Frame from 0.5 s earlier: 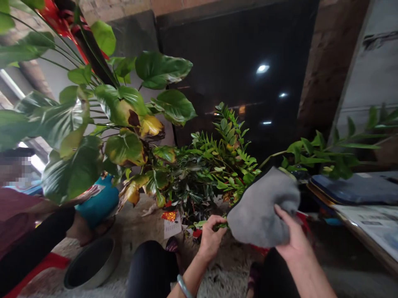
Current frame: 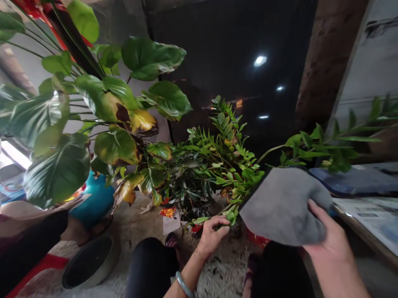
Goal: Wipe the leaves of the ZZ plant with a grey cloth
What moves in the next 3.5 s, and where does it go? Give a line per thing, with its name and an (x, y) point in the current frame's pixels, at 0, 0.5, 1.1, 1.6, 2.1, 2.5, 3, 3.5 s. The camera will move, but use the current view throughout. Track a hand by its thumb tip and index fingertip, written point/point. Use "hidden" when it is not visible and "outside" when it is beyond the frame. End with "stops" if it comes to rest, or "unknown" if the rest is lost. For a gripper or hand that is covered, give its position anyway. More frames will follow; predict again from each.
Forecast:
grey cloth: (285, 205) (282, 259) (226, 261) (222, 250) (206, 252) (209, 255) (211, 250) (217, 203)
ZZ plant stem: (221, 219) (224, 219) (230, 209) hidden hidden hidden hidden hidden
left hand: (230, 228)/(229, 224) (221, 227)/(223, 223) (218, 221)/(218, 215) (210, 236)/(214, 232) (200, 237)/(198, 240) (200, 236)/(205, 236) (205, 231)/(207, 231) (173, 224)/(174, 217)
right hand: (302, 202)/(300, 198) (297, 252)/(296, 247) (236, 276)/(234, 266) (219, 257)/(217, 254) (210, 268)/(217, 235) (204, 259)/(206, 239) (207, 250)/(210, 243) (214, 195)/(214, 195)

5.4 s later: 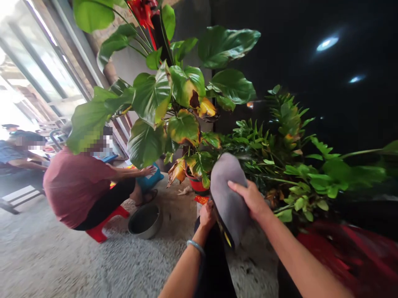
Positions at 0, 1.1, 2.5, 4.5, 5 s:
grey cloth: (229, 196) (249, 210) (243, 223) (232, 190) (245, 197)
right hand: (228, 183)/(227, 181) (248, 196)/(246, 195) (242, 203)/(240, 205) (233, 184)/(234, 181) (244, 185)/(243, 182)

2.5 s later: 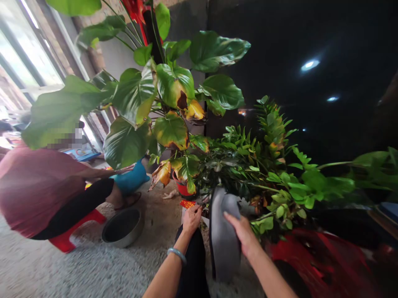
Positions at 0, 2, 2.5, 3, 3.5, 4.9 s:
grey cloth: (225, 233) (215, 197) (227, 205) (251, 196) (247, 211) (213, 222)
right hand: (225, 211)/(223, 212) (217, 191)/(218, 188) (227, 192)/(228, 188) (255, 186)/(254, 184) (253, 198)/(254, 197) (214, 204)/(213, 204)

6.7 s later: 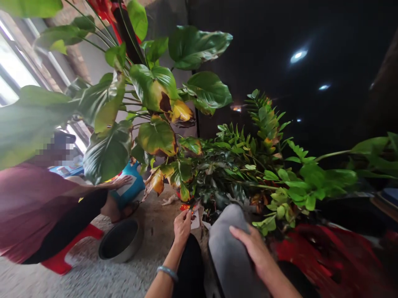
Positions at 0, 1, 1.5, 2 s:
grey cloth: (232, 250) (222, 247) (222, 231) (214, 214)
right hand: (231, 224)/(231, 222) (224, 216)/(222, 218) (224, 206)/(223, 205) (216, 202)/(215, 201)

